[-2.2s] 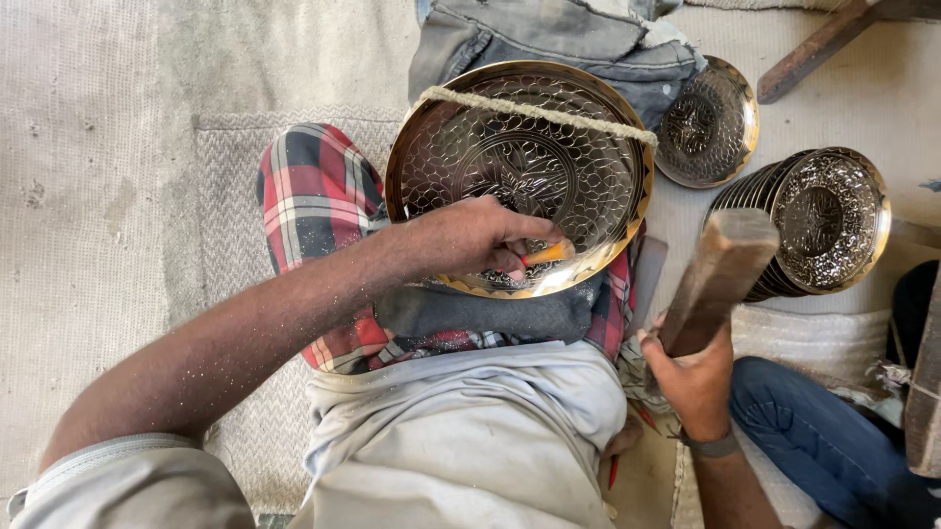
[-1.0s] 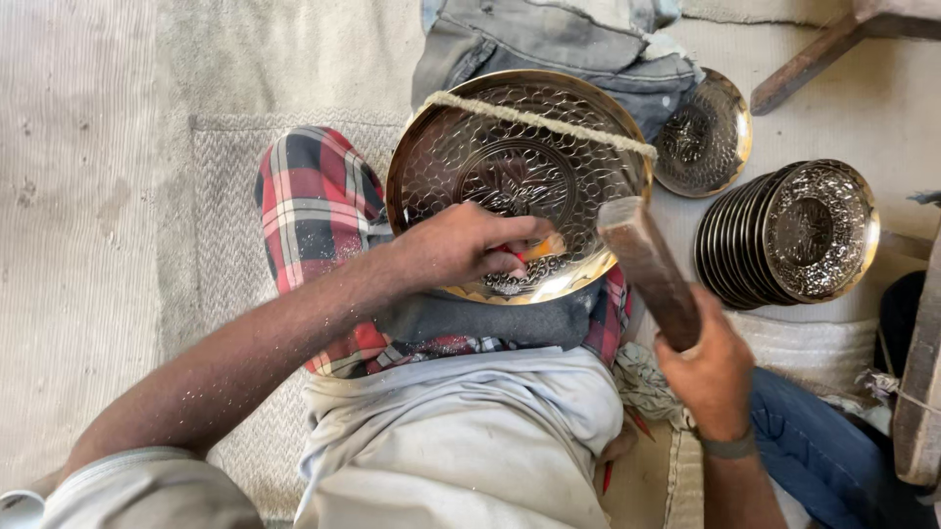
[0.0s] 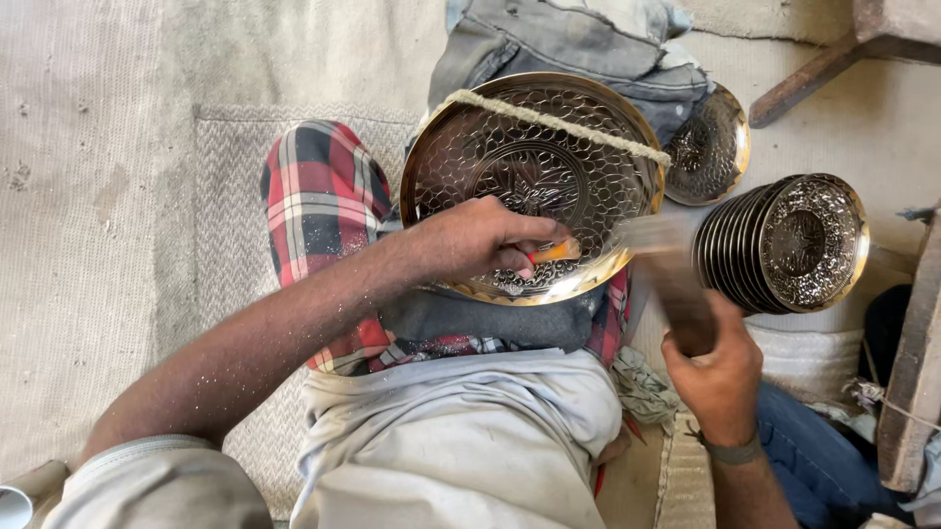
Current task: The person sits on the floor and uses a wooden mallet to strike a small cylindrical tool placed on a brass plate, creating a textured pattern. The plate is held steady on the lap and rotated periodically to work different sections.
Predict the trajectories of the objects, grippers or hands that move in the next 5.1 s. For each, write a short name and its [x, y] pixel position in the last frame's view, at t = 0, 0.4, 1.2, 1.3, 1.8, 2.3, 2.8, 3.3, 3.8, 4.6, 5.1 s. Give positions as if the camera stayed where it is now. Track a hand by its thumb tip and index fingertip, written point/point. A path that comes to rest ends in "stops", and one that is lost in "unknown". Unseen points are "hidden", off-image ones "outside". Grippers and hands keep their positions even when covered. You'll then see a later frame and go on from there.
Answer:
wooden mallet stick: [673, 285] [653, 288] [653, 285] [714, 281] [689, 290] [758, 310] [730, 307] [676, 307] [640, 296] [706, 237] [705, 249]
small orange-handled chisel: [548, 253] [544, 244] [548, 247] [548, 250] [547, 248] [559, 256] [559, 259] [559, 259] [557, 258] [524, 217] [523, 220]
left hand: [533, 272]/[571, 234] [533, 268]/[568, 224] [534, 268]/[573, 228] [533, 271]/[573, 233] [532, 267]/[571, 226] [540, 273]/[589, 242] [539, 273]/[589, 247] [536, 275]/[585, 253] [545, 267]/[589, 239] [515, 246]/[537, 196] [514, 246]/[541, 195]
right hand: [663, 336]/[692, 297] [672, 329]/[701, 296] [652, 330]/[680, 293] [649, 332]/[686, 293] [669, 332]/[708, 291] [644, 332]/[697, 297] [641, 335]/[685, 307] [652, 335]/[701, 305] [651, 333]/[679, 306] [659, 295]/[693, 239] [669, 301]/[702, 241]

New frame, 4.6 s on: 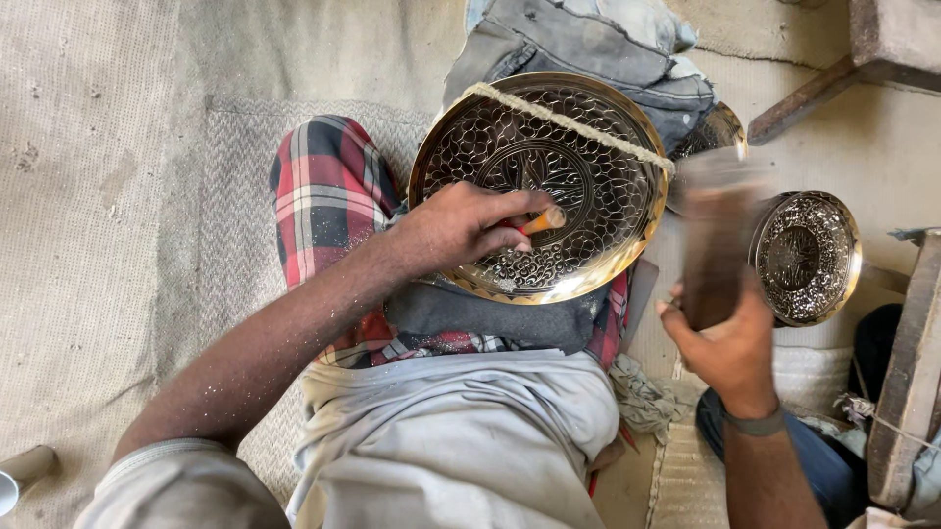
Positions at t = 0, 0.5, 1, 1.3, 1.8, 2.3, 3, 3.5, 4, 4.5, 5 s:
wooden mallet stick: [713, 250] [711, 262] [649, 273] [696, 265] [656, 267] [650, 287] [697, 301] [632, 299] [738, 333] [703, 316] [709, 321]
small orange-handled chisel: [538, 223] [537, 226] [539, 227] [540, 231] [544, 240] [550, 244] [547, 251] [548, 254] [547, 266] stops
left hand: [528, 252]/[552, 203] [528, 252]/[556, 203] [530, 250]/[561, 203] [533, 256]/[567, 211] [537, 266]/[576, 224] [538, 266]/[576, 229] [534, 270]/[578, 237] [533, 274]/[575, 237] [524, 284]/[569, 259] [529, 282]/[574, 254] [531, 279]/[575, 254]
right hand: [664, 305]/[700, 251] [674, 312]/[709, 254] [670, 315]/[698, 276] [656, 323]/[697, 276] [647, 327]/[677, 286] [655, 319]/[693, 286] [652, 338]/[691, 297] [642, 350]/[675, 307] [638, 343]/[688, 316] [641, 342]/[679, 321] [642, 350]/[680, 316]

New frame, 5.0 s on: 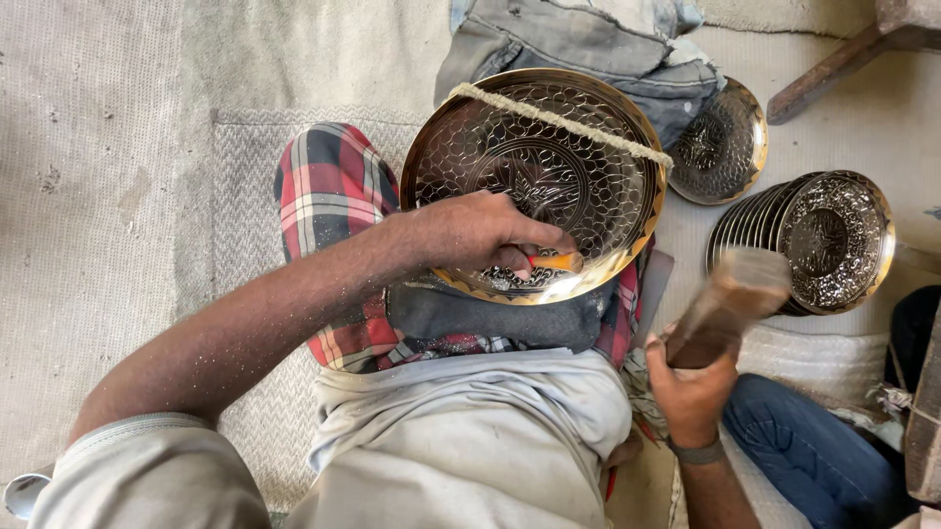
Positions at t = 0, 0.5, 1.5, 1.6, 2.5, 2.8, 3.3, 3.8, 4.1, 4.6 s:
wooden mallet stick: [723, 312] [635, 305] [661, 315] [655, 315] [694, 325] [620, 319] [670, 327] [639, 317] [727, 330] [582, 230]
small orange-handled chisel: [551, 262] [548, 263] [537, 275] [536, 277] [539, 273] [539, 275] [539, 278] [533, 283] [512, 208] [424, 234]
left hand: [533, 274]/[577, 248] [531, 275]/[577, 250] [513, 291]/[561, 267] [513, 289]/[561, 270] [517, 288]/[562, 266] [515, 287]/[562, 265] [515, 290]/[561, 270] [512, 291]/[560, 274] [507, 238]/[528, 197] [438, 254]/[415, 224]
right hand: [654, 343]/[692, 307] [641, 345]/[669, 312] [628, 345]/[661, 321] [629, 344]/[662, 320] [625, 348]/[654, 322] [624, 358]/[649, 328] [622, 355]/[655, 328] [621, 353]/[647, 326] [640, 340]/[682, 320] [602, 280]/[600, 198]

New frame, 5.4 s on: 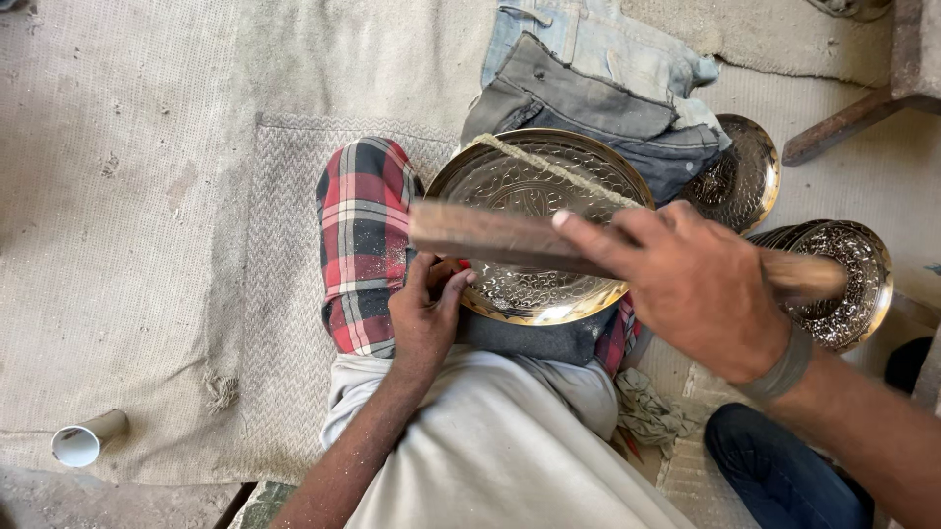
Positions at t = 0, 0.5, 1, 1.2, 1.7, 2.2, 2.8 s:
wooden mallet stick: [617, 250] [634, 251] [574, 249] [568, 237] [598, 248] [638, 247] [636, 267]
right hand: [623, 261]/[570, 221] [618, 272]/[575, 209] [622, 273]/[568, 227] [606, 265]/[582, 202] [629, 278]/[605, 206] [616, 253]/[573, 206] [619, 276]/[574, 234]

